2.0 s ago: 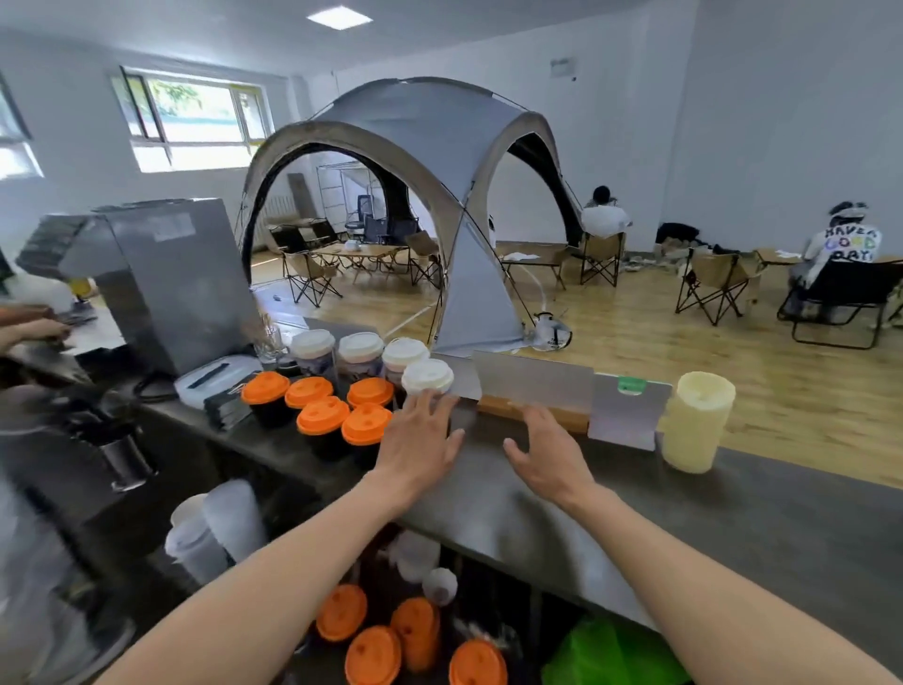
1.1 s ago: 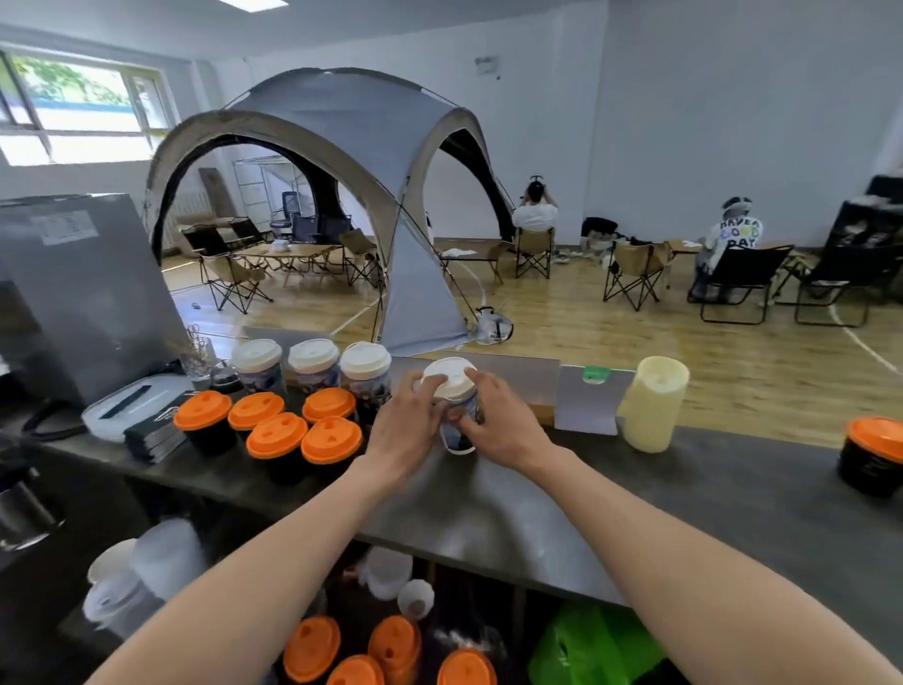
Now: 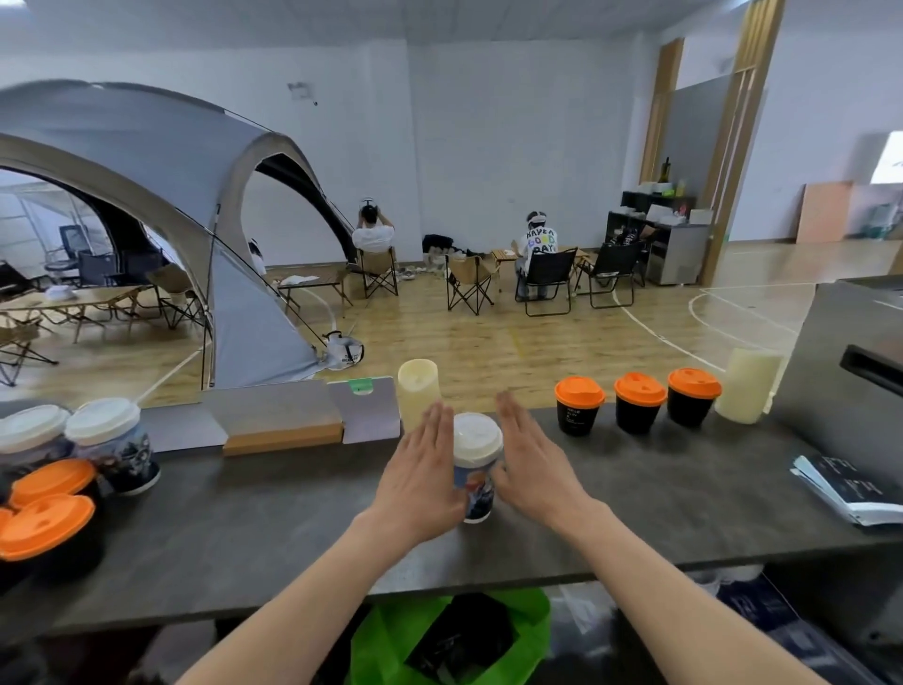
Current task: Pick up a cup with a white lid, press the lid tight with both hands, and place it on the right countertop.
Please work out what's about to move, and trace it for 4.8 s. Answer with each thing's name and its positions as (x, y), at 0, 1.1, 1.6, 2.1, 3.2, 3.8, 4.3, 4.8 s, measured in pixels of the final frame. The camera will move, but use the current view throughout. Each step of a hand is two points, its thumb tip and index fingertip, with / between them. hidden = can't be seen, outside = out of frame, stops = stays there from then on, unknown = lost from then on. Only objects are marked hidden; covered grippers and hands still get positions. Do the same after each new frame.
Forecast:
tall printed cup with white lid: (476, 469) (465, 466) (461, 469) (453, 467) (458, 461) (458, 384) (461, 380) (466, 384)
left hand: (468, 479)/(444, 399) (459, 493)/(459, 405) (456, 491)/(448, 403) (451, 476)/(431, 389) (442, 473)/(437, 448) (442, 384)/(438, 378) (436, 383)/(433, 376) (442, 388)/(440, 373)
right hand: (491, 462)/(501, 390) (466, 484)/(474, 406) (474, 474)/(471, 397) (466, 470)/(477, 403) (458, 485)/(481, 441) (484, 370)/(489, 369) (481, 379)/(489, 376) (490, 375)/(492, 376)

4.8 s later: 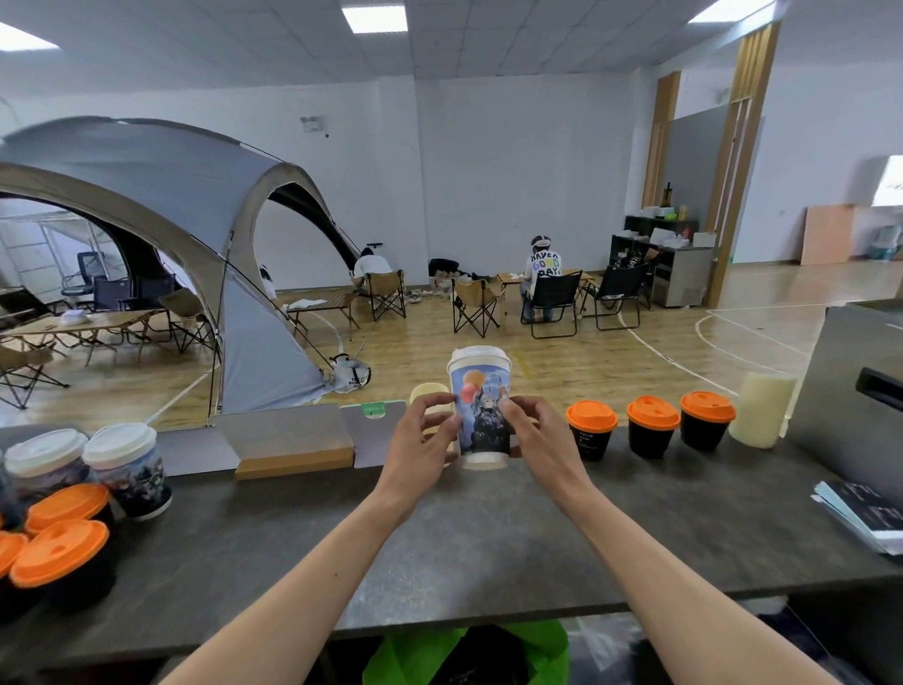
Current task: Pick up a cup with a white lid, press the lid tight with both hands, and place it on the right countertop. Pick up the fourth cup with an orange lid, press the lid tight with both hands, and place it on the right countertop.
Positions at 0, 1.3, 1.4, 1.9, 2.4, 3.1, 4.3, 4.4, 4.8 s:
tall printed cup with white lid: (481, 408) (532, 422) stops
black cup with orange lid: (68, 566) (68, 566) (68, 566) (68, 566) (68, 566) (35, 566) (469, 500) stops
left hand: (457, 412)/(455, 398) (517, 471)/(510, 417) (525, 465)/(510, 416) (495, 467)/(487, 426) (307, 502)/(302, 453) (30, 602)/(26, 546) (449, 534)/(460, 479) (451, 519)/(449, 464) (471, 518)/(452, 458)
right hand: (505, 400)/(507, 401) (546, 476)/(542, 432) (542, 471)/(541, 430) (558, 466)/(551, 457) (351, 492)/(344, 467) (74, 585)/(79, 516) (501, 529)/(486, 484) (504, 515)/(489, 465) (484, 536)/(480, 454)

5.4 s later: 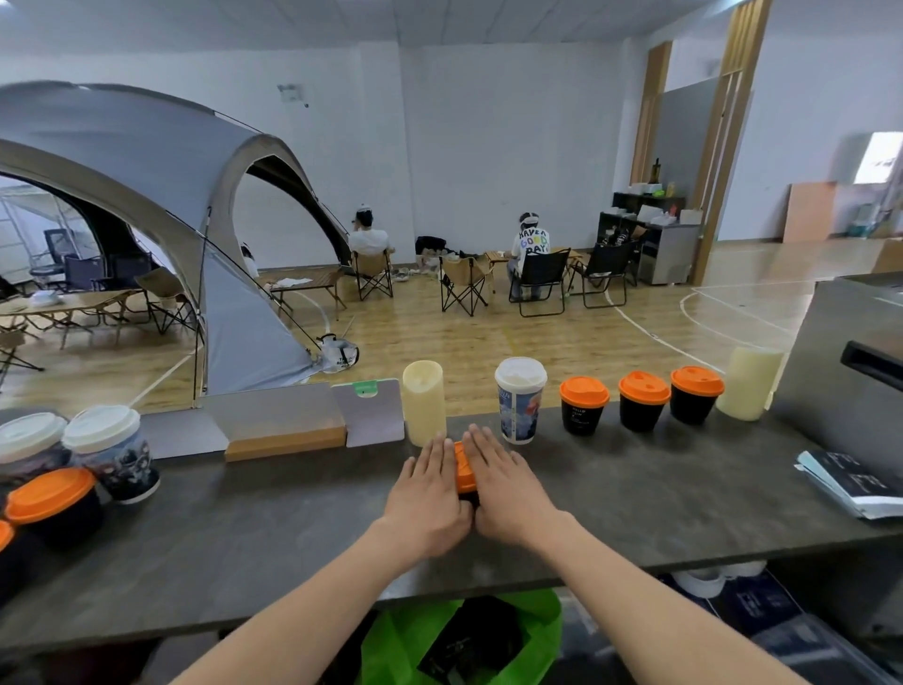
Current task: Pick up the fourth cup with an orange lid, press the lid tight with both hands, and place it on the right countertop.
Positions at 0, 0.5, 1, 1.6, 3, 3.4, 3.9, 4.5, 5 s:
black cup with orange lid: (466, 477) (463, 482) (465, 482) (460, 478) (465, 406) (473, 409) (450, 428) (503, 442) (681, 426)
left hand: (469, 489)/(451, 433) (448, 472)/(433, 422) (464, 489)/(451, 435) (456, 490)/(445, 433) (456, 413)/(441, 404) (448, 419)/(443, 405) (440, 431)/(427, 429) (487, 451)/(475, 435) (655, 480)/(642, 416)
right hand: (476, 503)/(468, 428) (492, 494)/(486, 429) (477, 509)/(469, 433) (474, 506)/(466, 428) (492, 398)/(488, 404) (505, 404)/(492, 404) (484, 422)/(482, 418) (531, 443)/(530, 430) (704, 473)/(701, 420)

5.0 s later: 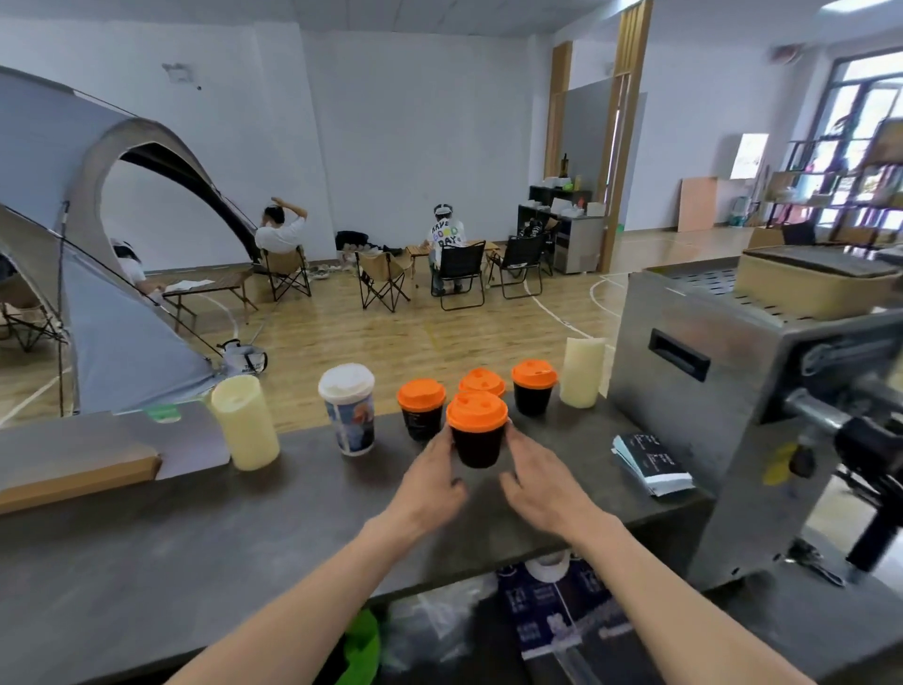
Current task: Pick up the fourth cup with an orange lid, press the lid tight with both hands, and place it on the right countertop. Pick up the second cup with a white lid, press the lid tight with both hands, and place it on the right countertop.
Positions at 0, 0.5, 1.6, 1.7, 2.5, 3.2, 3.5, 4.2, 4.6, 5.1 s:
black cup with orange lid: (477, 428) (560, 413) (557, 424) stops
tall printed cup with white lid: outside outside outside outside outside outside outside (333, 480) (342, 495) (351, 496)
left hand: (458, 485)/(456, 419) (552, 459)/(552, 418) (363, 463)/(358, 438) (289, 482)/(286, 451) outside outside outside (303, 478)/(300, 437) (324, 499)/(314, 458) (327, 465)/(318, 426)
right hand: (505, 472)/(509, 418) (579, 452)/(571, 422) (380, 471)/(375, 451) (313, 486)/(309, 459) outside outside outside (331, 490)/(338, 437) (344, 510)/(347, 453) (362, 504)/(342, 428)

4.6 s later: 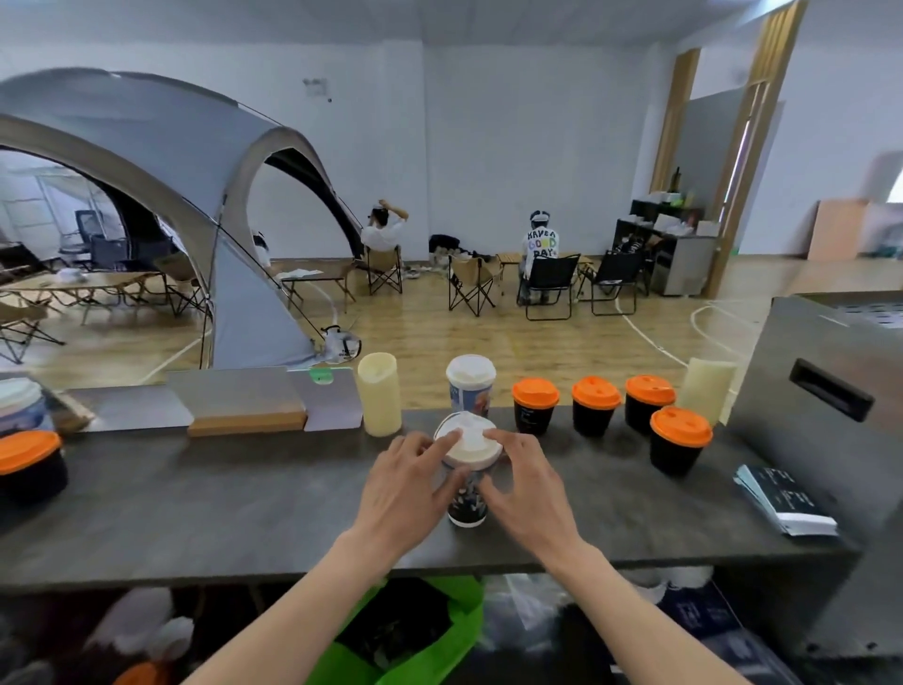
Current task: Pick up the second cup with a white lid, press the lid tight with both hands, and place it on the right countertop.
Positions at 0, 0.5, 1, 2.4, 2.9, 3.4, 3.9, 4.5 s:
tall printed cup with white lid: (467, 469) (472, 471) (470, 466) (473, 460) (475, 460) (472, 458) (470, 434) (473, 418)
left hand: (466, 466)/(454, 430) (467, 438)/(457, 403) (456, 422)/(449, 391) (463, 414)/(453, 378) (472, 434)/(465, 396) (461, 477)/(442, 430) (447, 423)/(451, 410) (442, 425)/(451, 421)
right hand: (480, 479)/(485, 430) (488, 479)/(477, 408) (494, 457)/(496, 389) (480, 448)/(492, 382) (482, 467)/(482, 392) (472, 492)/(502, 430) (480, 422)/(496, 421) (497, 415)/(501, 411)

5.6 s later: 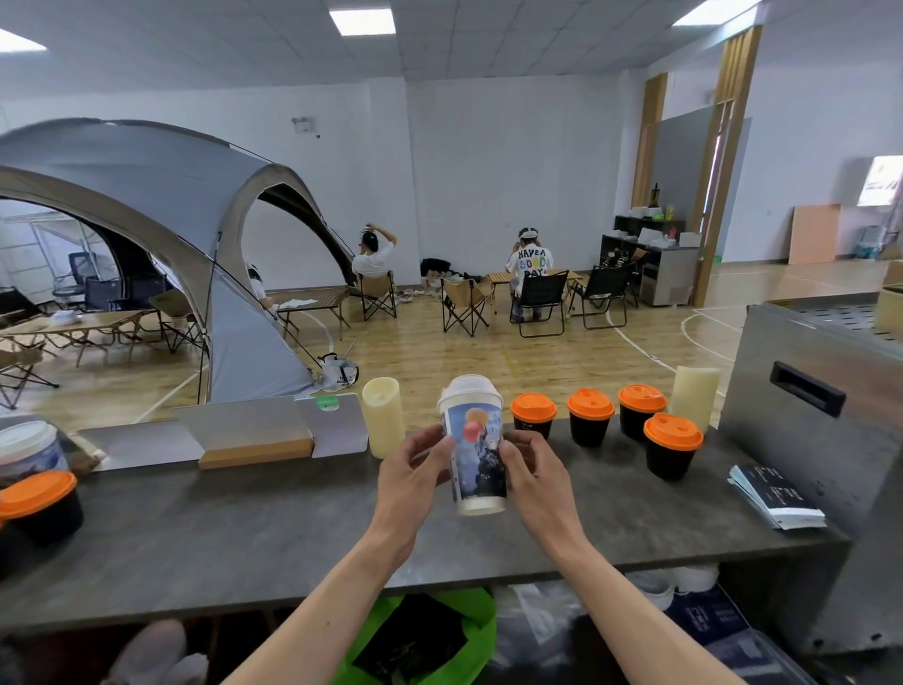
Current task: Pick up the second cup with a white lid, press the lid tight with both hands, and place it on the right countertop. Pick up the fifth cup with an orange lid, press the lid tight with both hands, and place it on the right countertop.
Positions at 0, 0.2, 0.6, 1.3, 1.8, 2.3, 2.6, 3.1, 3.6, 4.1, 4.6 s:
tall printed cup with white lid: (476, 452) (480, 455) (528, 458) (604, 436) stops
black cup with orange lid: hidden hidden hidden hidden hidden outside outside outside (73, 524) (390, 483) (436, 497)
left hand: (452, 443)/(449, 432) (460, 452)/(453, 432) (508, 503)/(507, 439) (589, 492)/(584, 436) (532, 479)/(526, 430) (238, 515)/(223, 464) (20, 548)/outside outside (8, 530)/(7, 502) (363, 498)/(367, 463) (418, 511)/(415, 469)
right hand: (505, 443)/(501, 434) (511, 448)/(506, 435) (547, 479)/(546, 453) (635, 482)/(623, 437) (585, 466)/(591, 473) (290, 507)/(300, 466) (81, 535)/(101, 488) outside (58, 560)/(67, 497) (409, 502)/(402, 455) (475, 517)/(452, 464)

